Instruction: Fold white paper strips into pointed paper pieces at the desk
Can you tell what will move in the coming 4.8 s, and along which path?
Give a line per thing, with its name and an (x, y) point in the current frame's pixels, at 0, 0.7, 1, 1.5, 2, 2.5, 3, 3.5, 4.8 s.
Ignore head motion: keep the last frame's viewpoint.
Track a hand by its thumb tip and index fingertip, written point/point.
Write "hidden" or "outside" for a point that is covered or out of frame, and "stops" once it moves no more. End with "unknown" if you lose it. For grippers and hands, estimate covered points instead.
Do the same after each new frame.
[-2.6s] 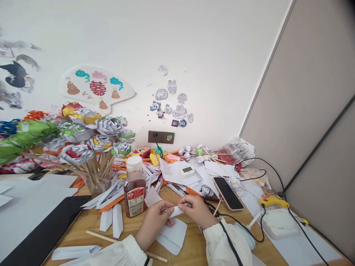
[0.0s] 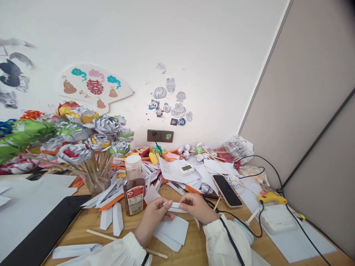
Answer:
right hand: (179, 205)/(179, 207) (179, 205)/(181, 208) (179, 208)/(182, 209) (179, 210)/(182, 213) (179, 209)/(178, 212) (180, 209)/(176, 205) (181, 208)/(178, 205) (181, 203)/(178, 203) (184, 202)/(183, 194)

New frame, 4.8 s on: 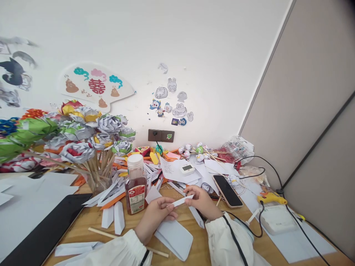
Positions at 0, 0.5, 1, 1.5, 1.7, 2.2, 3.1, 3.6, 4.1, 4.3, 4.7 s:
left hand: (178, 205)/(175, 204) (178, 205)/(174, 206) (180, 206)/(177, 211) (180, 206)/(175, 212) (180, 206)/(176, 212) (180, 207)/(175, 213) (181, 205)/(174, 213) (182, 208)/(175, 217) (180, 206)/(172, 215) stops
right hand: (185, 202)/(184, 193) (186, 197)/(188, 188) (184, 196)/(186, 189) (185, 191)/(183, 195) (185, 191)/(184, 196) (187, 190)/(185, 194) (186, 190)/(187, 195) (178, 201)/(180, 201) (180, 198)/(182, 198) (182, 195)/(184, 194) (187, 190)/(187, 190)

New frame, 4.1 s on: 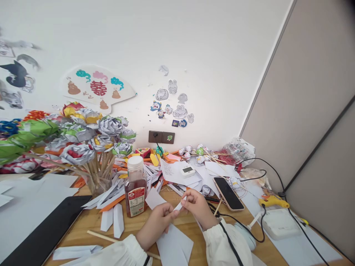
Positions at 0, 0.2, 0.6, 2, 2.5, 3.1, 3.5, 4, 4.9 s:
folded white paper strip: (180, 206) (180, 205) (182, 203) hidden hidden (165, 199) (160, 198) (159, 195) (163, 198)
pointed white paper piece: (72, 253) (72, 253) (72, 253) outside (119, 232) (168, 206) (165, 209) (163, 206) (166, 207)
pointed white paper piece: (84, 259) (84, 259) (84, 259) (84, 259) (77, 247) (89, 241) stops
right hand: (180, 201)/(182, 200) (183, 197)/(184, 197) (188, 192)/(188, 192) outside (88, 242)/(81, 249) (171, 201)/(169, 203) (171, 205)/(166, 201) (177, 202)/(175, 203) (174, 206)/(169, 212)

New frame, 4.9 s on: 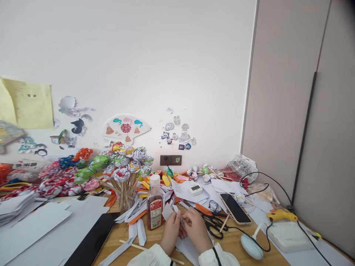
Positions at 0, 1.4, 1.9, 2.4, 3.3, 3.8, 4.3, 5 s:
pointed white paper piece: hidden hidden hidden (185, 211) (186, 215) (185, 213) (183, 221) (183, 220)
right hand: (186, 218)/(182, 223) (123, 221)/(122, 223) (125, 210)/(119, 208) (191, 198)/(187, 196) (190, 203)/(189, 202) (189, 202)/(189, 199) (183, 208)/(183, 205) (184, 207)/(183, 210)

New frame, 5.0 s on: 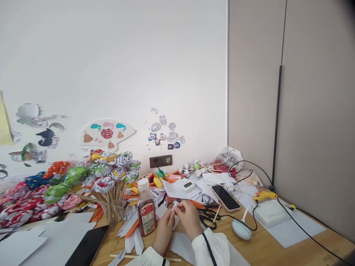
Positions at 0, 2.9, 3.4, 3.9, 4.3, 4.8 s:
white rectangular paper strip: (161, 211) (161, 211) (161, 211) (167, 212) (173, 209) (173, 211)

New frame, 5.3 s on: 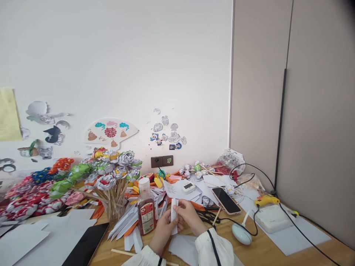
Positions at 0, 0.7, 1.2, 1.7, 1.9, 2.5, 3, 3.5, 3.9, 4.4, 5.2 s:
white rectangular paper strip: (174, 215) (175, 217) (175, 218) (176, 218) (175, 218) (177, 215) (180, 210) (180, 207) (181, 209) (181, 214) (176, 212)
left hand: (181, 216)/(182, 210) (178, 214)/(183, 214) (179, 215)/(182, 215) (180, 215)/(180, 218) (180, 216)/(179, 222) (180, 214)/(179, 221) (180, 215)/(180, 221) (179, 213)/(177, 220) (180, 216)/(178, 222) (182, 218)/(179, 225) (179, 218)/(178, 206)
right hand: (174, 206)/(173, 206) (175, 204)/(175, 210) (176, 203)/(177, 210) (176, 203)/(177, 210) (176, 203)/(178, 211) (179, 200)/(181, 209) (184, 197)/(184, 202) (174, 208)/(174, 210) (177, 203)/(175, 209) (184, 197)/(180, 202) (176, 200)/(172, 203)

